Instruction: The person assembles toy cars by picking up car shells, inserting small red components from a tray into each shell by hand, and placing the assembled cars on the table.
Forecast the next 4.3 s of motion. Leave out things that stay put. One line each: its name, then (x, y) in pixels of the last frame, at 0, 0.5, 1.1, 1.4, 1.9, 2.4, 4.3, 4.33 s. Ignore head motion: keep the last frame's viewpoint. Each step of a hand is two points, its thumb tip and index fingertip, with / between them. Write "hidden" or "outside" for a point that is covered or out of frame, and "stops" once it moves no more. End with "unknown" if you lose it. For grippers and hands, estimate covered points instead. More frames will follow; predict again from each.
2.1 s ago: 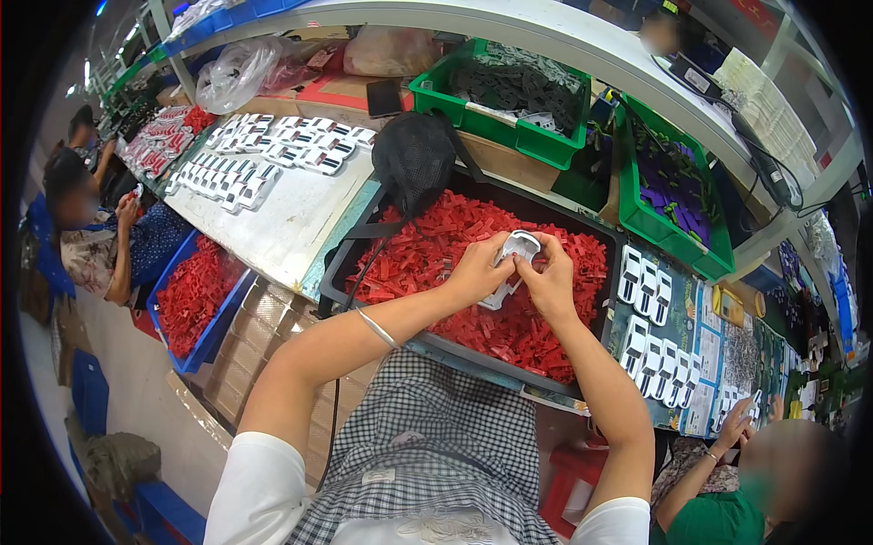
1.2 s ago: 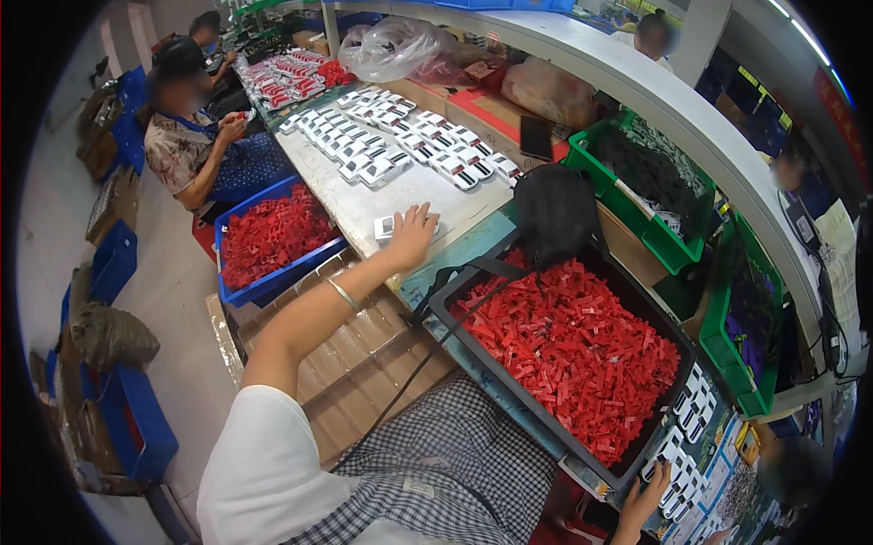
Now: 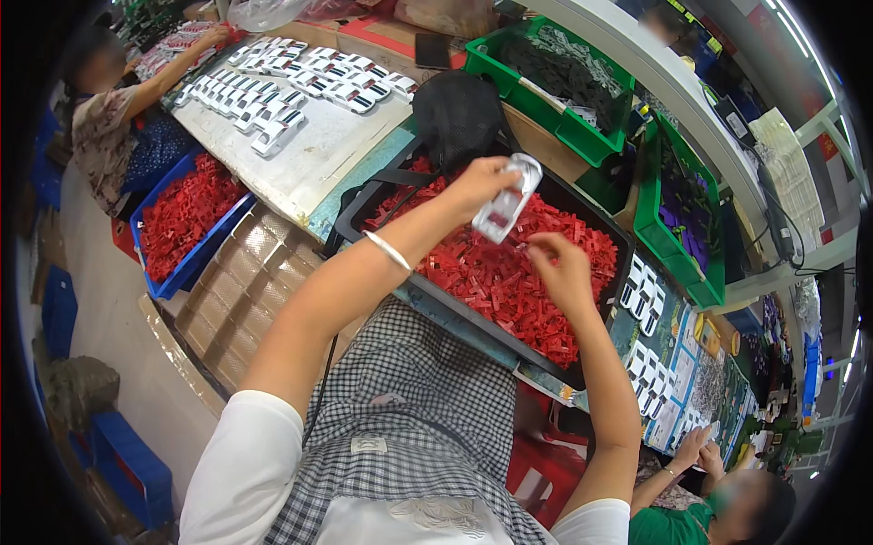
white toy car shell: (506, 199) (501, 192) (521, 227) (524, 229) (528, 228) (532, 227) (489, 180) (467, 160)
small red plastic component: hidden (534, 255) (530, 226) (535, 227) (535, 221) (537, 217) hidden hidden
left hand: (521, 173)/(526, 178) (511, 181)/(518, 175) (533, 210)/(540, 214) (537, 215)/(543, 218) (534, 213)/(546, 214) (536, 219)/(549, 216) (486, 184)/(487, 173) (464, 168)/(465, 152)
right hand: (531, 251)/(533, 240) (535, 257)/(541, 251) (537, 234)/(535, 220) (540, 235)/(539, 224) (531, 240)/(531, 231) (536, 228)/(544, 224) (589, 267)/(597, 254) (603, 280)/(611, 269)

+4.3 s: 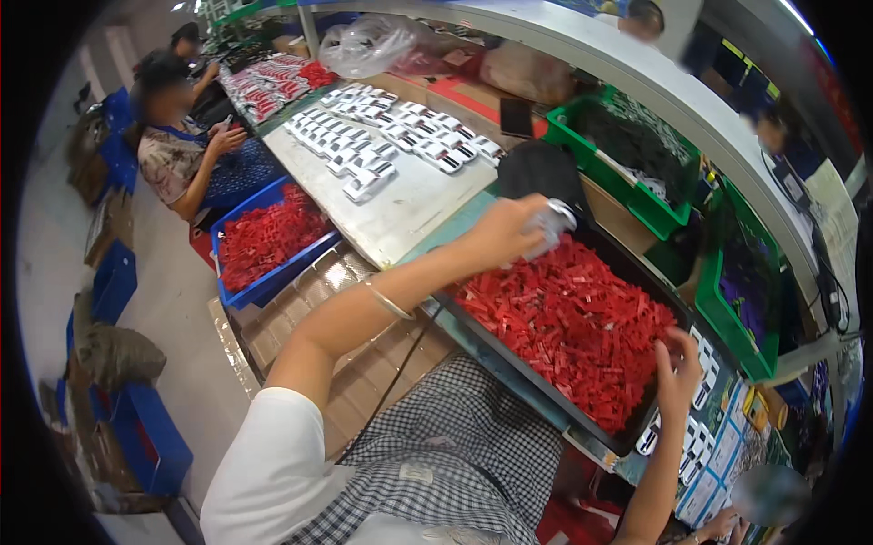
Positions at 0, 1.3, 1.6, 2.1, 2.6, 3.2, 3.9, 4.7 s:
white toy car shell: (546, 229) (393, 192) stops
white toy car shell: (649, 435) hidden (617, 367) (602, 278) (598, 275) (600, 284) (601, 288) (596, 290)
small red plastic component: hidden hidden hidden (624, 326) (623, 298) (610, 286) stops
left hand: (543, 235)/(545, 221) (617, 325)/(638, 300) (640, 367)/(660, 349) (615, 264)/(617, 270) (612, 262)/(612, 269) (611, 262)/(617, 271) (603, 259)/(615, 274) (600, 281)/(608, 285)
right hand: (661, 350)/(669, 339) (728, 434)/(721, 431) (663, 357)/(660, 342) (618, 336)/(622, 328) (620, 310)/(627, 306) (610, 297)/(614, 290) (602, 306)/(607, 295) (604, 297)/(613, 291)

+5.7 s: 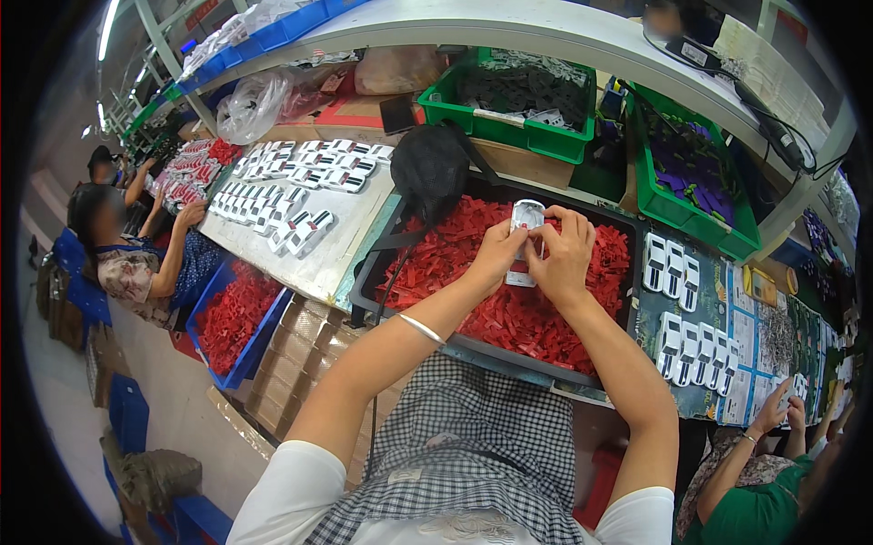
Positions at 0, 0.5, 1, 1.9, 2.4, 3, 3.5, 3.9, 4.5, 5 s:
white toy car shell: (310, 234) (310, 234) (310, 234) (310, 234) (310, 234) (310, 234) (310, 234) (308, 229) (289, 218) (289, 218)
white toy car shell: (524, 243) (524, 247) (528, 251) (530, 247) (531, 248) (530, 248) (333, 240) (326, 237) (307, 222) (307, 222)
white toy car shell: (670, 345) (670, 345) (670, 345) (670, 345) (670, 345) (670, 345) (664, 354) (667, 359) (620, 350) (552, 336)
left hand: (523, 227)/(535, 227) (528, 233)/(534, 237) (532, 239)/(530, 243) (534, 240)/(534, 239) (536, 239)/(535, 239) (532, 241)/(530, 238) (354, 245)/(345, 226) (343, 247)/(326, 221) (367, 201)/(348, 173) (591, 320)/(607, 288)
right hand: (533, 241)/(539, 235) (537, 245)/(541, 236) (538, 239)/(547, 217) (539, 237)/(546, 215) (540, 238)/(547, 215) (554, 243)/(560, 223) (663, 360)/(671, 343) (659, 363)/(682, 342) (706, 362)/(708, 359) (611, 297)/(609, 286)

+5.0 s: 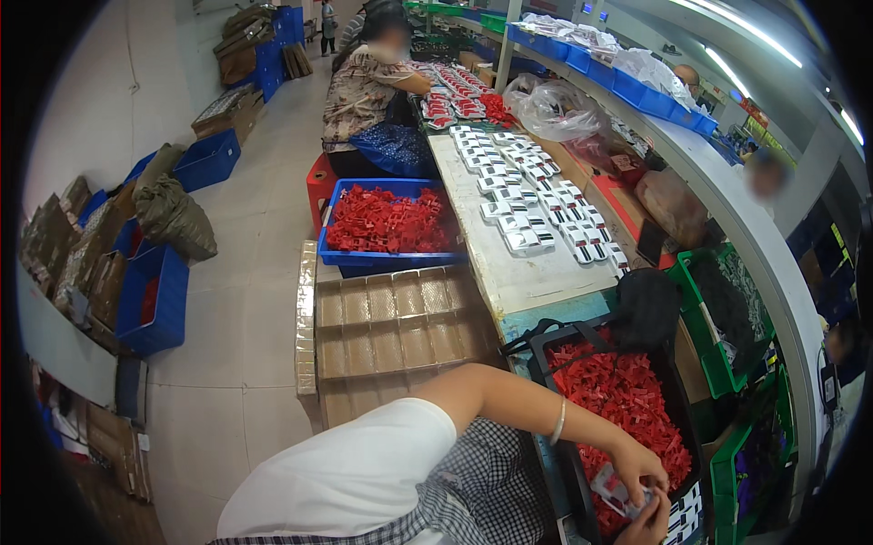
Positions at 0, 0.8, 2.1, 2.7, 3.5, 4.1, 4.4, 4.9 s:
white toy car shell: (622, 492) (651, 432) (659, 424) (658, 421) (658, 418) (664, 428) stops
small red plastic component: hidden (677, 437) (646, 415) hidden hidden hidden hidden hidden
left hand: (637, 502)/(661, 492) (670, 411)/(666, 416) (655, 385)/(657, 399) (652, 387)/(651, 401) (651, 381)/(655, 394) (657, 390)/(658, 403) stops
right hand: (661, 499)/(663, 491) (674, 446)/(678, 434) (638, 430)/(641, 425) (626, 438)/(624, 429) (630, 432)/(638, 427) (645, 423)/(651, 418) (642, 423)/(648, 420) (649, 421)/(654, 419)

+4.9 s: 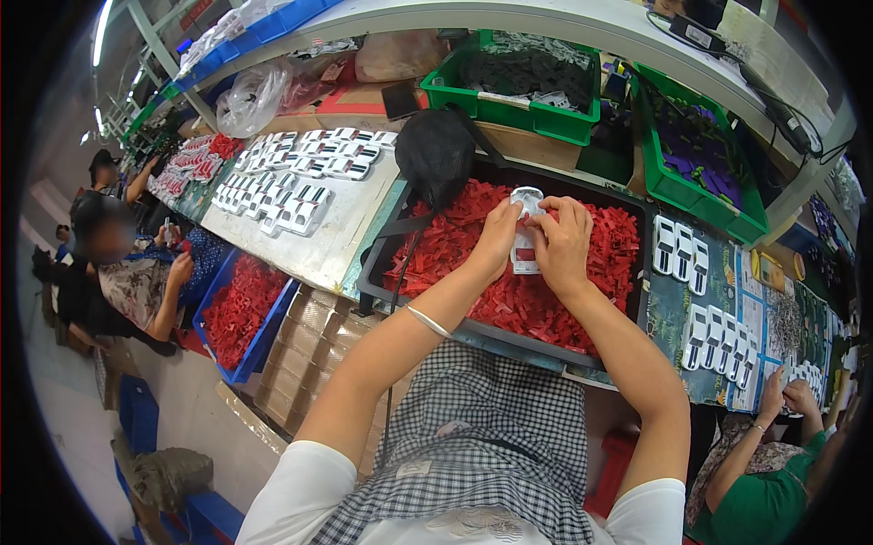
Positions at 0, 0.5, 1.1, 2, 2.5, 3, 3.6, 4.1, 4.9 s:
white toy car shell: (527, 230) (530, 234) (537, 236) (348, 226) (317, 203) stops
white toy car shell: (694, 338) (694, 338) (694, 338) (668, 335) (648, 293) (624, 249) (549, 236) (513, 231) (527, 230)
small red plastic component: hidden hidden hidden hidden hidden hidden hidden (566, 246) (521, 225)
left hand: (518, 203)/(530, 203) (532, 218)/(536, 208) (538, 223)/(537, 212) (372, 224)/(357, 199) (337, 206)/(324, 188) (555, 243)/(555, 200) (579, 203)/(575, 207) (528, 184)/(545, 201) (513, 189)/(536, 206)
right hand: (535, 229)/(537, 223) (540, 220)/(552, 191) (541, 222)/(548, 204) (659, 340)/(669, 316) (650, 343)/(659, 315) (681, 271)/(681, 269) (599, 264)/(602, 245) (578, 249)/(579, 244) (531, 239)/(531, 232)

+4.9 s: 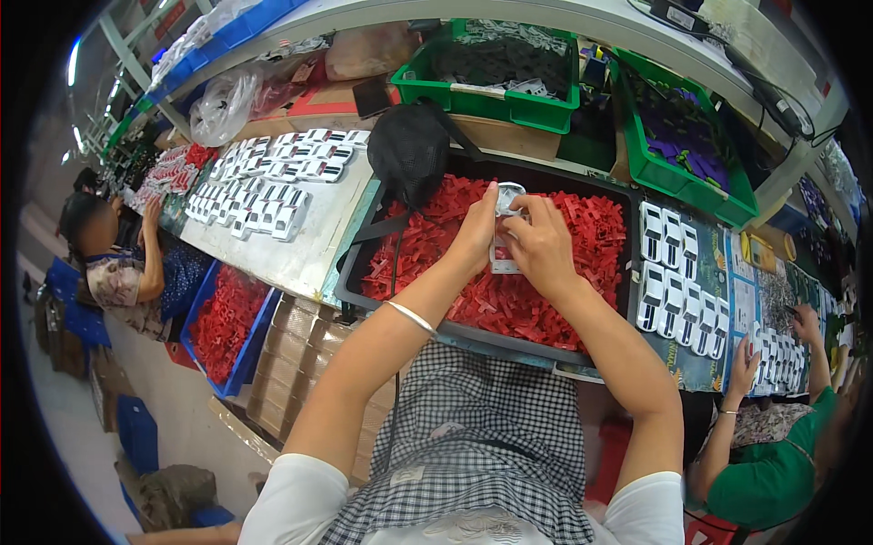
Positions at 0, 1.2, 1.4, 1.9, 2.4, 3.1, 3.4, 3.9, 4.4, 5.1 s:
white toy car shell: (507, 228) (521, 233) (523, 236) (520, 237) (391, 183) (295, 215) (309, 217) stops
white toy car shell: (651, 296) (651, 296) (651, 296) (651, 296) (651, 296) (651, 294) (655, 287) (611, 286) (511, 202) (512, 205)
left hand: (491, 183)/(517, 200) (524, 219)/(533, 205) (526, 222)/(534, 207) (526, 222)/(532, 210) (392, 172)/(392, 169) (312, 208)/(297, 193) (393, 171)/(391, 141) (600, 291)/(622, 246) (507, 185)/(513, 188) (492, 181)/(506, 192)
right hand: (513, 234)/(513, 228) (528, 218)/(531, 190) (529, 218)/(532, 196) (525, 219)/(531, 199) (552, 209)/(558, 186) (625, 324)/(635, 294) (654, 308)/(664, 289) (652, 279)/(642, 269) (542, 278)/(534, 266) (501, 229)/(502, 216)

